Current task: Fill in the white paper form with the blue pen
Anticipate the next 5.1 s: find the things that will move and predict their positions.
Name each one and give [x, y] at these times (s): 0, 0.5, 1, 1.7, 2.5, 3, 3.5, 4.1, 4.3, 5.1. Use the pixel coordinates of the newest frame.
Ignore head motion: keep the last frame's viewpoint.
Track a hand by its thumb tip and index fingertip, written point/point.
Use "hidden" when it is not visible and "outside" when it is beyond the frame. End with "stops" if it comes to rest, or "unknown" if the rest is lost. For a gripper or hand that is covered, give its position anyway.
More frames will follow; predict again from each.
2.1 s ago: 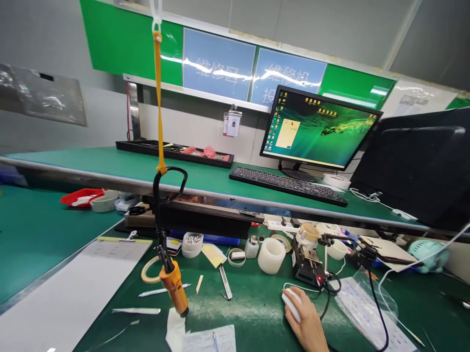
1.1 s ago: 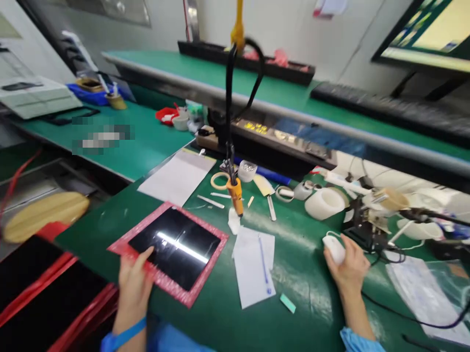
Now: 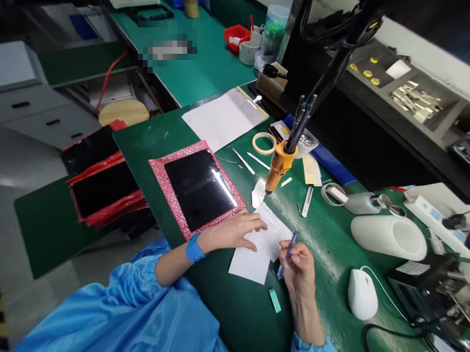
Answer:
blue ballpoint pen: [287, 255] [303, 257] [283, 256] [279, 254] [279, 252] [280, 253] [279, 251] [280, 252] [280, 252] [286, 256]
left hand: [256, 253]/[264, 232] [257, 250]/[260, 233] [259, 246]/[258, 233] [260, 241]/[258, 233] [258, 238]/[258, 233] [257, 239]/[258, 233] [258, 238]/[258, 233] [259, 238]/[258, 233] [258, 238]/[258, 233] [256, 245]/[261, 230]
right hand: [286, 249]/[285, 250] [291, 241]/[284, 254] [261, 236]/[269, 254] [262, 235]/[269, 255] [262, 236]/[271, 256] [263, 236]/[272, 257] [264, 236]/[272, 256] [265, 236]/[274, 256] [265, 236]/[274, 257] [270, 234]/[277, 252]

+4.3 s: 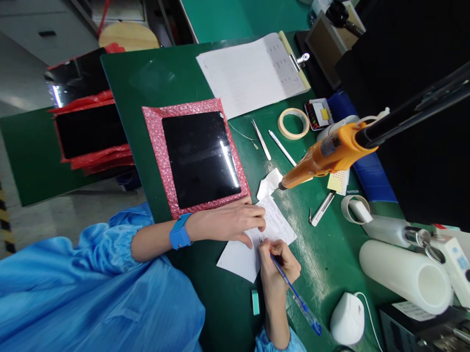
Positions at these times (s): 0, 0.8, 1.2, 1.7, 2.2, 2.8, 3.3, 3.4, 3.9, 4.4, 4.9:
blue ballpoint pen: [291, 287] [297, 297] [289, 290] [288, 293] [301, 299] stops
white paper form: [242, 256] [249, 250] stops
left hand: [256, 237]/[258, 232] [251, 244]/[262, 229] [247, 249]/[263, 231] [243, 249]/[263, 231] [244, 249]/[265, 232] [242, 248]/[264, 231] [253, 208]/[271, 210] [250, 204]/[271, 206] [246, 200]/[271, 205] [242, 202]/[270, 205] [243, 202]/[268, 205]
right hand: [265, 238]/[270, 265] [273, 241]/[275, 261] [269, 241]/[271, 258] [268, 245]/[269, 263] [284, 251]/[276, 268] stops

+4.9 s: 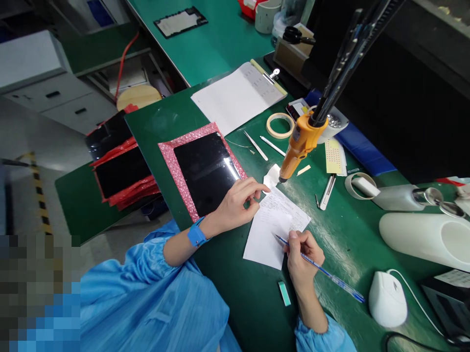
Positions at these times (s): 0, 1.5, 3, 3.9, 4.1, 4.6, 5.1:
blue ballpoint pen: [319, 268] [306, 269] [297, 247] [296, 244] [295, 246] [287, 253] [284, 250]
left hand: [249, 198]/[269, 194] [264, 238]/[280, 210] [262, 228]/[275, 202] [262, 229]/[275, 202] [262, 229]/[274, 203] [260, 228]/[274, 204] [260, 233]/[275, 203]
right hand: [292, 229]/[292, 251] [273, 232]/[278, 250] [270, 215]/[278, 231] [271, 215]/[279, 231] [270, 217]/[277, 235] [263, 222]/[270, 243] [260, 222]/[267, 242]

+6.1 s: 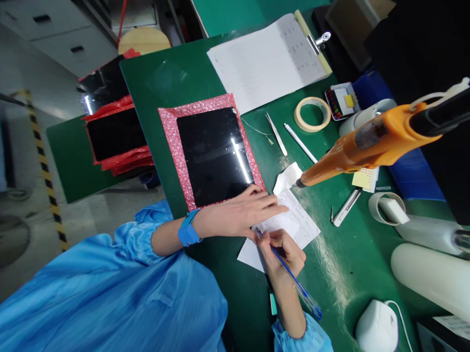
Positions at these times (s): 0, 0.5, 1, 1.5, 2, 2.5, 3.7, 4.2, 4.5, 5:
left hand: [262, 237]/[284, 213] [263, 238]/[285, 212] [260, 240]/[286, 212] [262, 239]/[286, 211] [261, 234]/[270, 221] [265, 236]/[261, 223] stops

